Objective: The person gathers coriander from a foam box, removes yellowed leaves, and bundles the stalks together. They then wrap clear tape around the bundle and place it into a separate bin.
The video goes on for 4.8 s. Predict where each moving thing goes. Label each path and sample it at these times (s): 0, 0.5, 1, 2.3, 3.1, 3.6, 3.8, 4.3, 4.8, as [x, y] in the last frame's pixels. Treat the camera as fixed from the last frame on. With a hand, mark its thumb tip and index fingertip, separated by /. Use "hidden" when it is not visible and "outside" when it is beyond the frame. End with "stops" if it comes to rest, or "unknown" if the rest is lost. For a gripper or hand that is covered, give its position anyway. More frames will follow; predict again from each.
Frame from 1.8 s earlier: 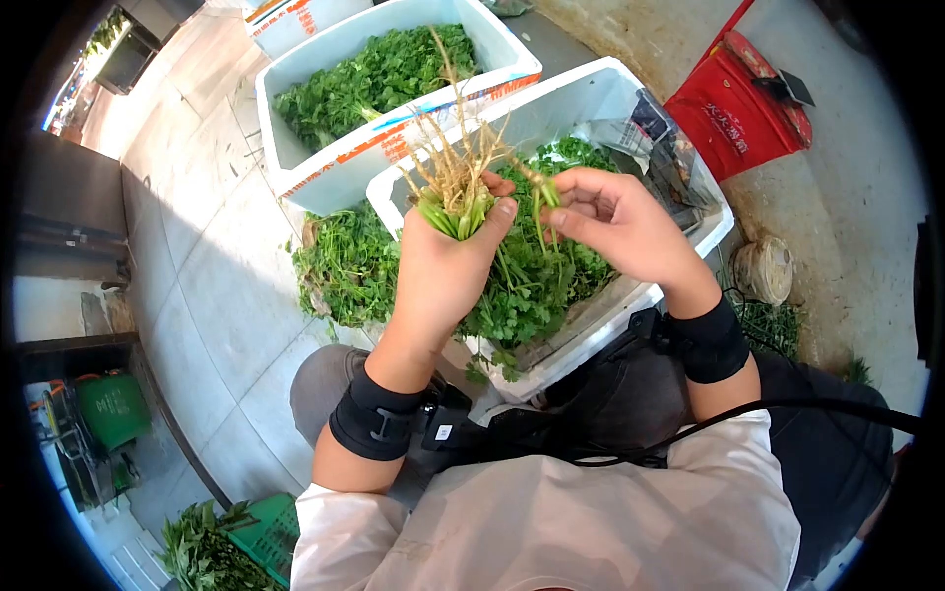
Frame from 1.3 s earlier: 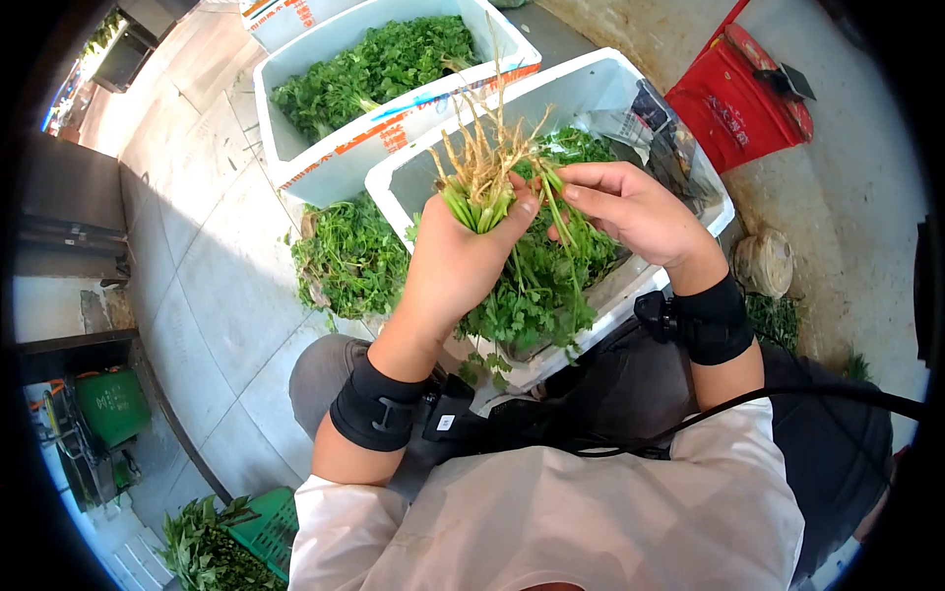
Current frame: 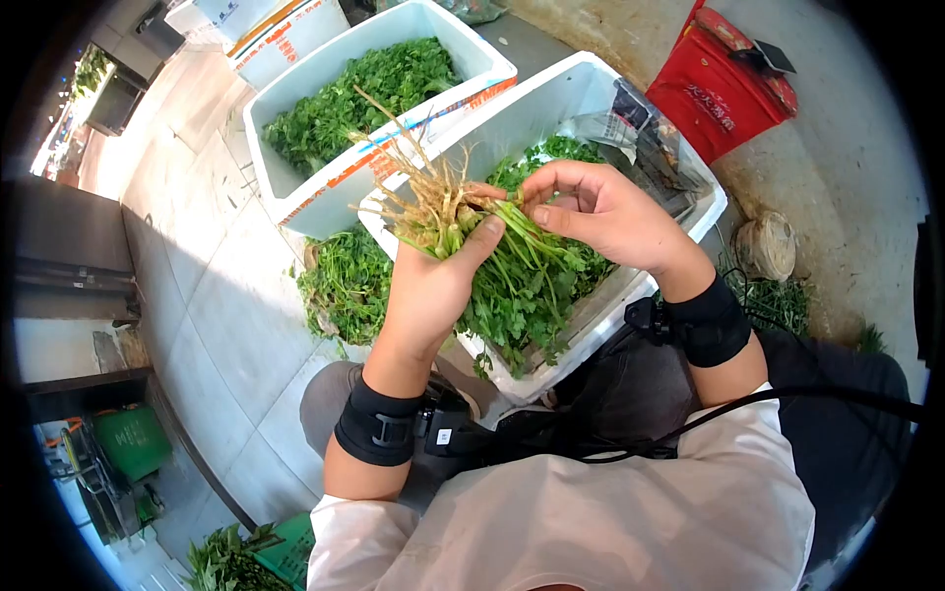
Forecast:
bunch of coriander with roots: [484, 251] [491, 256] [496, 265] [468, 251] [466, 243] [471, 251] [459, 242] [458, 240] [472, 242]
left hand: [496, 217]/[493, 192] [506, 221]/[498, 198] [518, 235]/[517, 207] [477, 198]/[467, 189] [501, 209]/[466, 176] [505, 215]/[483, 183] [482, 201]/[463, 178] [467, 189]/[441, 168] [489, 195]/[467, 155]
right hand: [535, 215]/[513, 199] [537, 212]/[526, 187] [543, 192]/[534, 178] [532, 213]/[528, 187] [491, 242]/[480, 207] [498, 236]/[488, 200] [495, 243]/[487, 183] [492, 279]/[488, 181] [503, 278]/[487, 165]

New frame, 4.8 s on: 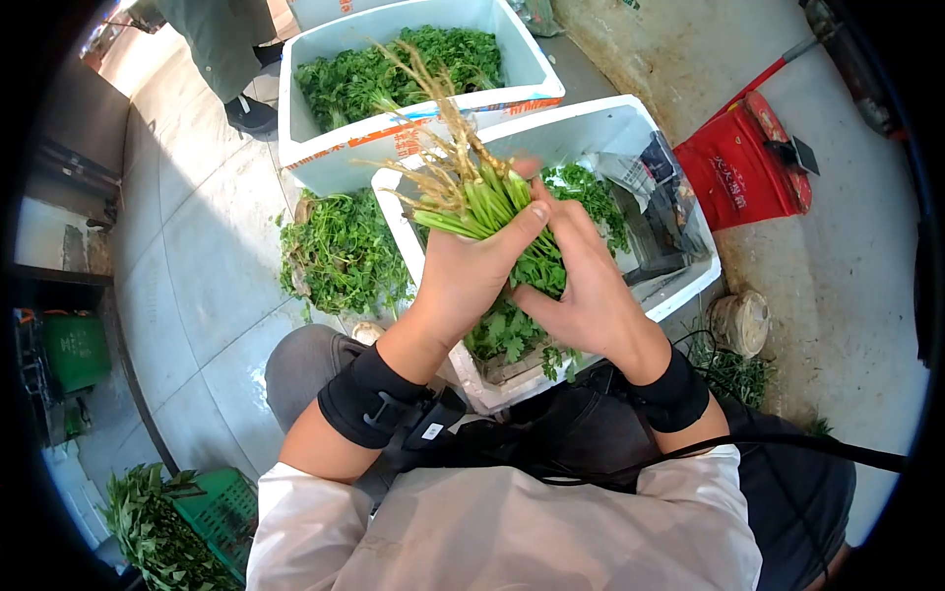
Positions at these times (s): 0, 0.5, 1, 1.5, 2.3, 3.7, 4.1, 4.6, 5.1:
bunch of coriander with roots: [505, 244] [522, 262] [490, 245] [379, 254] [334, 253] [476, 241] [560, 252] [571, 261] [559, 254]
roll of clear tape: hidden hidden hidden [496, 231] [487, 220] [544, 217] [630, 222] [641, 227] [638, 228]
left hand: [542, 205]/[526, 159] [564, 243]/[558, 212] [551, 246]/[543, 222] [424, 256]/[426, 229] [350, 218]/[344, 216] [510, 221]/[499, 197] [608, 216]/[606, 183] [618, 243]/[615, 203] [603, 231]/[595, 208]
right hand: [521, 287]/[541, 176] [534, 290]/[567, 169] [540, 252]/[545, 198] [544, 265]/[537, 241] [503, 241]/[489, 234] [563, 240]/[543, 170] [631, 281]/[650, 185] [684, 199]/[637, 175] [658, 215]/[638, 186]

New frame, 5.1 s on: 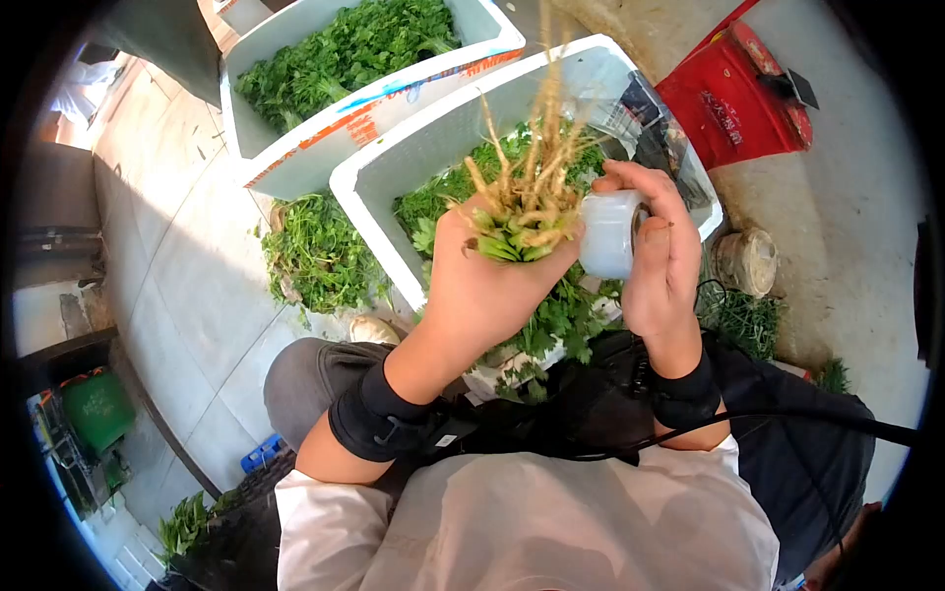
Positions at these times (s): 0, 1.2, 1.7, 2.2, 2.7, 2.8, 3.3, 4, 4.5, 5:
bunch of coriander with roots: [524, 259] [475, 286] [468, 289] [459, 266] [475, 279] [474, 280] [498, 276] [526, 296] [527, 270] [524, 264]
roll of clear tape: [611, 235] [540, 280] [556, 263] [557, 269] [518, 272] [519, 266] [548, 252] [588, 264] [590, 243] [589, 237]
left hand: [574, 224]/[562, 195] [525, 259]/[514, 235] [507, 265]/[499, 234] [483, 225]/[488, 221] [470, 211]/[507, 220] [464, 212]/[504, 213] [502, 273]/[501, 208] [526, 304]/[539, 217] [512, 266]/[519, 200] [510, 261]/[520, 193]
right hand: [639, 206]/[612, 163] [560, 220]/[544, 222] [537, 270]/[533, 215] [545, 278]/[538, 262] [496, 295]/[491, 273] [498, 288]/[492, 264] [521, 267]/[526, 244] [555, 287]/[543, 229] [550, 261]/[537, 219] [546, 263]/[546, 216]

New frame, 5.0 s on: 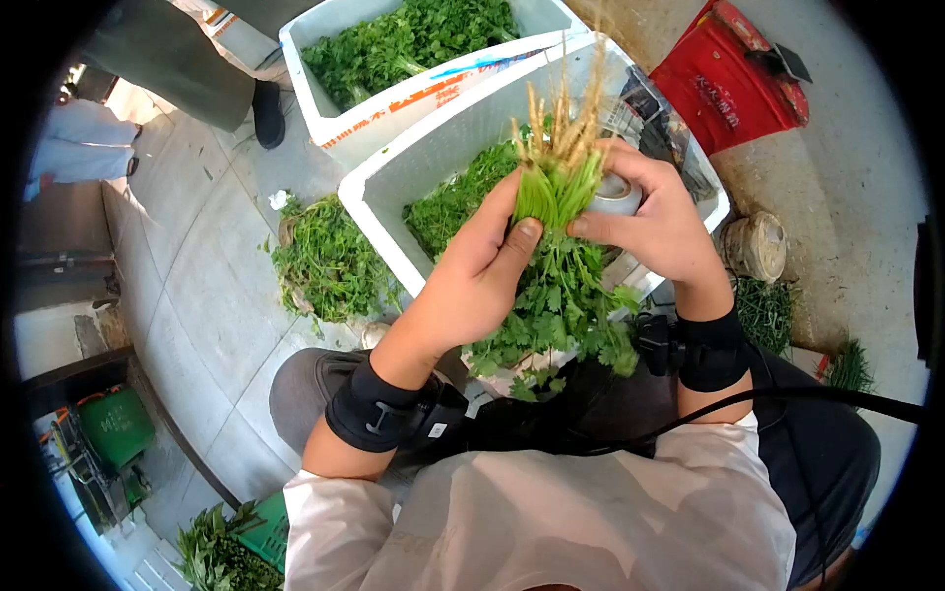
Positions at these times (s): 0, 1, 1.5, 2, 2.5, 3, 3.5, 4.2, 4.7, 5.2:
bunch of coriander with roots: [552, 230] [545, 252] [547, 239] [552, 227] [535, 207] [546, 212] [565, 224] [550, 220] [572, 247] [572, 234]
roll of clear tape: [614, 195] [578, 198] [591, 211] [603, 226] [593, 213] [604, 186] [619, 184] [621, 180] stops
left hand: [540, 227]/[545, 162] [541, 245]/[545, 174] [531, 233]/[571, 158] [529, 207]/[524, 176] [549, 213]/[527, 182] [532, 192]/[517, 187] [555, 207]/[559, 195] [564, 234]/[554, 193] [568, 252]/[580, 214] [562, 228]/[554, 170]
right hand: [573, 229]/[570, 184] [584, 272]/[553, 177] [579, 256]/[559, 160] [572, 217]/[557, 185] [558, 199]/[544, 182] [579, 192]/[573, 147] [585, 204]/[570, 154] [574, 214]/[583, 146] [596, 216]/[583, 147] [590, 216]/[589, 142]

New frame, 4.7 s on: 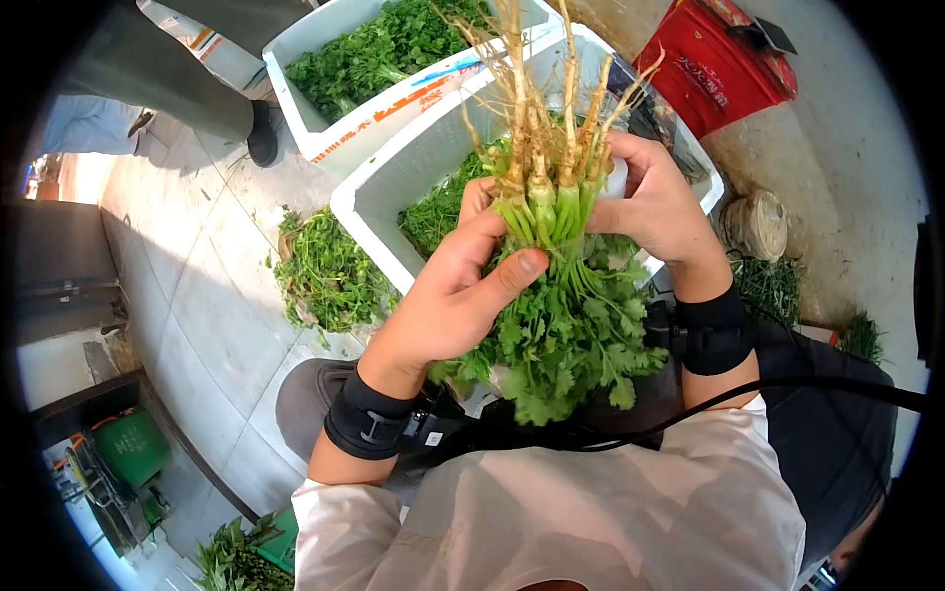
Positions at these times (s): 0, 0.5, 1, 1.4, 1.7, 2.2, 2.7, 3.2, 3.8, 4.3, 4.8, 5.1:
bunch of coriander with roots: [549, 248] [548, 235] [531, 235] [541, 260] [534, 245] [544, 266] [529, 234] [531, 241] [527, 235] [527, 234] [541, 232] [527, 226]
roll of clear tape: [608, 177] [602, 174] [597, 170] [609, 182] [597, 182] [605, 183] [590, 176] [601, 185] [597, 165] [590, 177] stops
left hand: [542, 254]/[556, 213] [536, 230]/[525, 172] [541, 233]/[532, 181] [552, 266]/[555, 197] [546, 260]/[536, 188] [546, 277]/[553, 207] [539, 244]/[529, 188] [538, 255]/[523, 171] [542, 248]/[521, 175] [547, 253]/[530, 189] [541, 237]/[530, 178] [544, 244]/[528, 182]
right hand: [572, 214]/[557, 144] [564, 215]/[562, 138] [561, 221]/[561, 121] [565, 241]/[557, 135] [554, 233]/[554, 135] [570, 248]/[553, 144] [549, 225]/[554, 129] [556, 234]/[547, 131] [564, 220]/[566, 119] [548, 231]/[551, 130] [556, 221]/[558, 121] [547, 222]/[555, 125]

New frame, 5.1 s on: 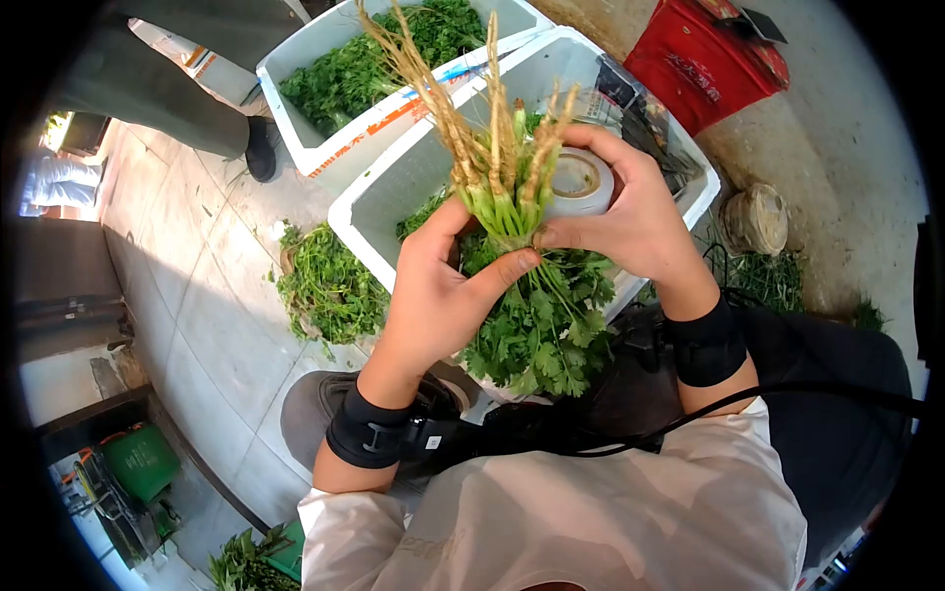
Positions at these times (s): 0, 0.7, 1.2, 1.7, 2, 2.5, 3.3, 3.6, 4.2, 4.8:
bunch of coriander with roots: [517, 239] [517, 229] [509, 233] [516, 232] [508, 232] [510, 232] [503, 237] [511, 246] [437, 244] [312, 300]
roll of clear tape: [574, 183] [571, 172] [561, 176] [560, 174] [556, 177] [557, 181] [557, 175] [561, 172] [585, 148] [531, 182]
left hand: [534, 256]/[516, 195] [524, 240]/[510, 192] [527, 236]/[507, 185] [527, 244]/[518, 194] [529, 233]/[510, 185] [521, 228]/[511, 185] [517, 234]/[503, 192] [524, 244]/[519, 205] [465, 219]/[464, 209] [299, 245]/[305, 250]
right hand: [536, 235]/[541, 136] [544, 210]/[554, 129] [540, 220]/[552, 122] [539, 212]/[555, 133] [531, 212]/[552, 130] [544, 224]/[538, 133] [528, 203]/[561, 134] [542, 195]/[573, 126] [566, 167]/[586, 91] [520, 196]/[510, 123]

